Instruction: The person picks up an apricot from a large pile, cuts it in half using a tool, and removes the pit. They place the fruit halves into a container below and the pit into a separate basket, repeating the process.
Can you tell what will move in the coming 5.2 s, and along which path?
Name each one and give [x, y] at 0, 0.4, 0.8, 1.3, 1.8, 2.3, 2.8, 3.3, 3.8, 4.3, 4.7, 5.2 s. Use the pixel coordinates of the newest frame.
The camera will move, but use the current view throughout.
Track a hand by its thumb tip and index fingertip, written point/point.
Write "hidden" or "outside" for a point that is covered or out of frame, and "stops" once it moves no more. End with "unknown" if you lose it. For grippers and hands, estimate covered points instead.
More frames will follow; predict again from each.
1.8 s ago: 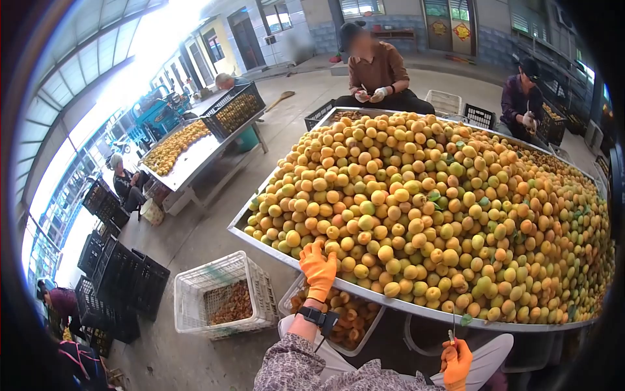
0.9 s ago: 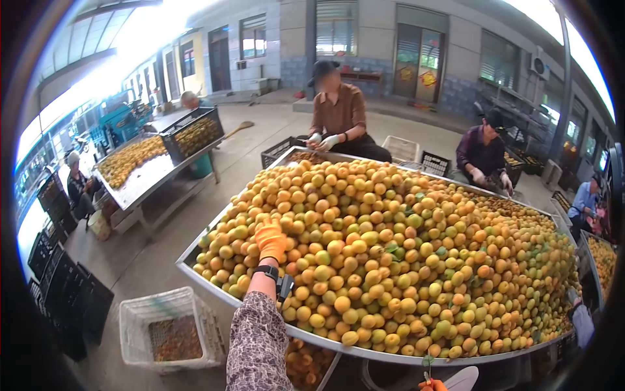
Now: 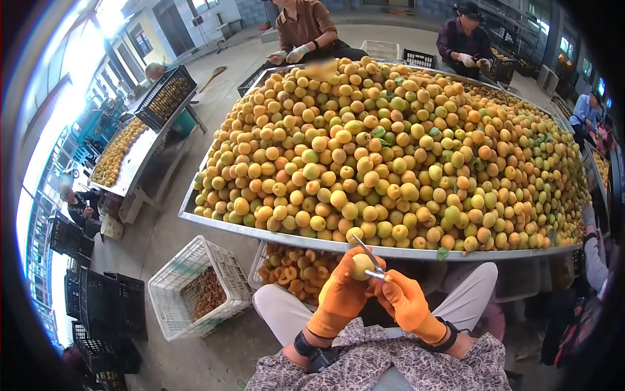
curved knife with red handle: [377, 273] [383, 286] [388, 277] [439, 254] [408, 287] [404, 289] [413, 309] [421, 311] [418, 313] [420, 307] [415, 309] [416, 312]
yellow-green apricot: [361, 266] [364, 276] [369, 270] [367, 253] [380, 265] [387, 269] [397, 297] [401, 306] [399, 304] [399, 295] [394, 297] [392, 301]
left hand: [342, 259]/[368, 249] [350, 271]/[368, 260] [362, 262]/[371, 252] [351, 253]/[374, 236] [379, 279]/[387, 243] [377, 282]/[398, 252] [395, 319]/[412, 279] [395, 325]/[419, 279] [395, 330]/[417, 286] [400, 318]/[419, 270] [401, 323]/[413, 280] [403, 323]/[405, 286]
right hand: [386, 280]/[377, 293] [381, 296]/[379, 294] [384, 284]/[380, 286] [440, 272]/[436, 287] [417, 297]/[408, 310] [409, 301]/[400, 308] [402, 314]/[396, 303] [418, 312]/[407, 305] [409, 316]/[399, 303] [409, 310]/[405, 308] [403, 313]/[398, 309] [405, 314]/[404, 313]

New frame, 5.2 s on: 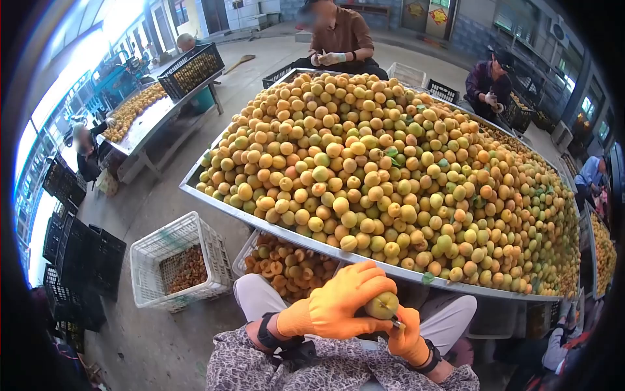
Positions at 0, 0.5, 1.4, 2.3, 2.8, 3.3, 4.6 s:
curved knife with red handle: [397, 323] [401, 286] [358, 281] [328, 266] [319, 294] [338, 308] [341, 310]
yellow-green apricot: [381, 304] [364, 283] [356, 291] [291, 301] [316, 310] [330, 318] [336, 324]
left hand: [387, 327]/[396, 292] [356, 276]/[380, 265] [348, 273]/[359, 265] [272, 276]/[299, 295] [305, 283]/[321, 296] [320, 291]/[344, 317] [330, 304]/[343, 307]
right hand: [388, 321]/[386, 322] [382, 305]/[388, 279] [348, 299]/[356, 278] [311, 284]/[317, 263] [319, 313]/[320, 296] [336, 323]/[335, 303] [337, 327]/[340, 302]

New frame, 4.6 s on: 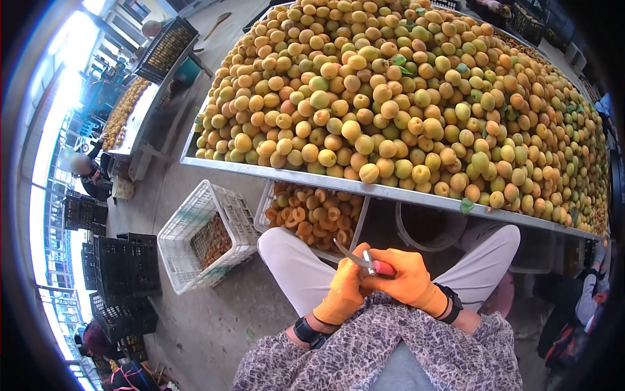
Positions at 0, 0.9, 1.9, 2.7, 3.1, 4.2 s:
curved knife with red handle: [368, 263] [376, 268] [447, 221] [424, 228] [437, 228] [409, 230]
yellow-green apricot: [364, 281] [374, 288] [320, 247] hidden hidden hidden
yellow apricot: hidden hidden hidden hidden [241, 103] [298, 140]
left hand: [355, 256]/[372, 257] [373, 257]/[386, 273] [324, 239]/[329, 238] [248, 119]/[244, 115] [265, 103]/[251, 97] [276, 156]/[299, 124]
right hand: [365, 284]/[366, 253] [376, 280]/[377, 270] [442, 233]/[442, 222] [423, 243]/[423, 242] [433, 243]/[435, 238] [409, 250]/[406, 249]

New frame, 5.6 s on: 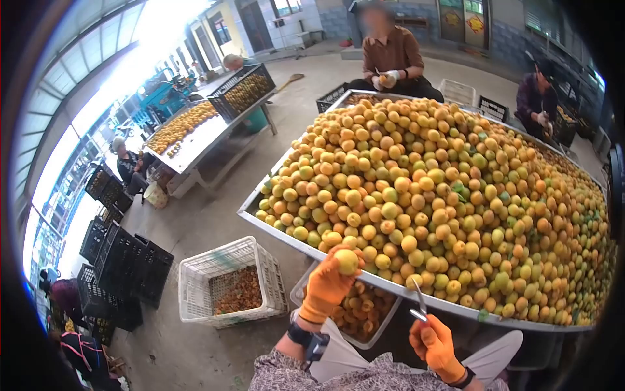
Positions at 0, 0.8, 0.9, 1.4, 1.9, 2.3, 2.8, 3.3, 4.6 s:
curved knife with red handle: [420, 313] [408, 323] [409, 325] [408, 312] [475, 317] [452, 330] [446, 339] [446, 366] [456, 359]
yellow apricot: [345, 262] [395, 315] [395, 316] [395, 308] [416, 292] [447, 310] [449, 320] [456, 353] [450, 347]
left hand: [331, 259]/[347, 245] [376, 310]/[404, 299] [380, 314]/[405, 301] [391, 311]/[397, 296] [402, 296]/[425, 283] [431, 311]/[459, 297] [435, 326]/[458, 306] [444, 371]/[468, 332] [446, 370]/[465, 335]
right hand: [426, 327]/[416, 335] [413, 337]/[406, 335] [409, 336]/[405, 333] [408, 323]/[401, 316] [477, 324]/[477, 327] [460, 342]/[446, 352] [449, 348]/[437, 352] [441, 371]/[433, 362] [455, 361]/[445, 360]

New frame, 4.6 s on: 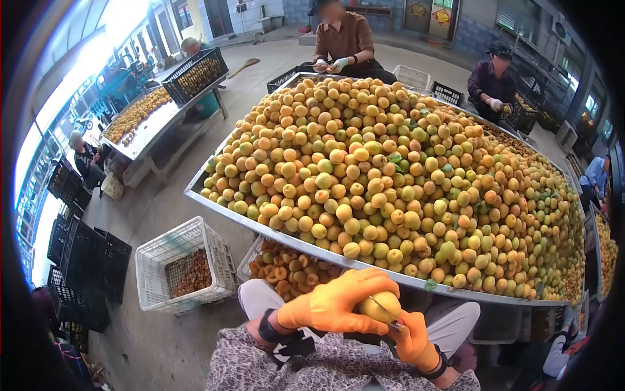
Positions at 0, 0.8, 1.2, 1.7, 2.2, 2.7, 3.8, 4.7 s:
curved knife with red handle: [395, 325] [382, 313] [375, 307] [366, 284] [361, 297] [344, 296] [366, 268] [362, 290]
yellow apricot: [380, 308] [385, 323] [356, 284] [360, 295] [355, 302] [340, 304] [335, 289] [345, 324]
left hand: [380, 334]/[396, 295] [390, 344]/[407, 305] [361, 304]/[367, 274] [358, 280]/[377, 266] [369, 303]/[369, 282] [352, 299]/[349, 277] [302, 268]/[324, 277] [349, 339]/[357, 305]
right hand: [392, 326]/[385, 326] [379, 341]/[369, 317] [379, 318]/[381, 325] [359, 315]/[363, 275] [348, 308]/[357, 281] [331, 307]/[341, 280] [375, 281]/[340, 284] [359, 320]/[345, 326]

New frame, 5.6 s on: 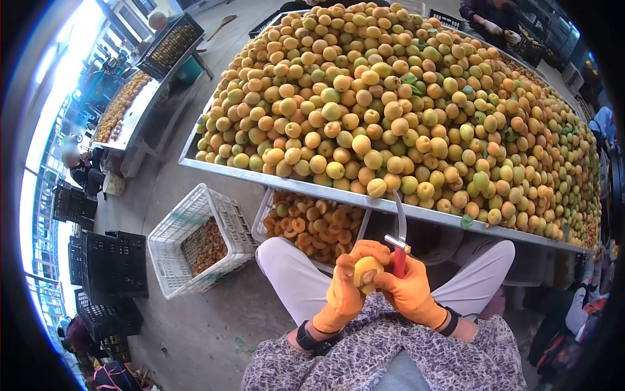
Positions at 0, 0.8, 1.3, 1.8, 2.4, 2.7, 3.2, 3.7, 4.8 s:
curved knife with red handle: [398, 243] [410, 256] [451, 259] [441, 311] [444, 291] [436, 318] [442, 292] [441, 288] [437, 311]
yellow apricot: [367, 274] [366, 295] [375, 293] [374, 298] [378, 309] [376, 316] [385, 318] [389, 322] [377, 314]
left hand: [357, 263]/[383, 256] [359, 266]/[378, 292] [363, 258]/[388, 285] [360, 260]/[387, 292] [387, 277]/[397, 303] [379, 284]/[394, 309] [394, 290]/[391, 311] [396, 300]/[393, 324] [383, 286]/[389, 308]
right hand: [370, 274]/[371, 260] [387, 279]/[393, 279] [429, 268]/[409, 275] [391, 307]/[390, 296] [400, 310]/[392, 304] [397, 327]/[388, 318] [402, 304]/[394, 310] [405, 304]/[402, 312] [396, 316]/[391, 311]

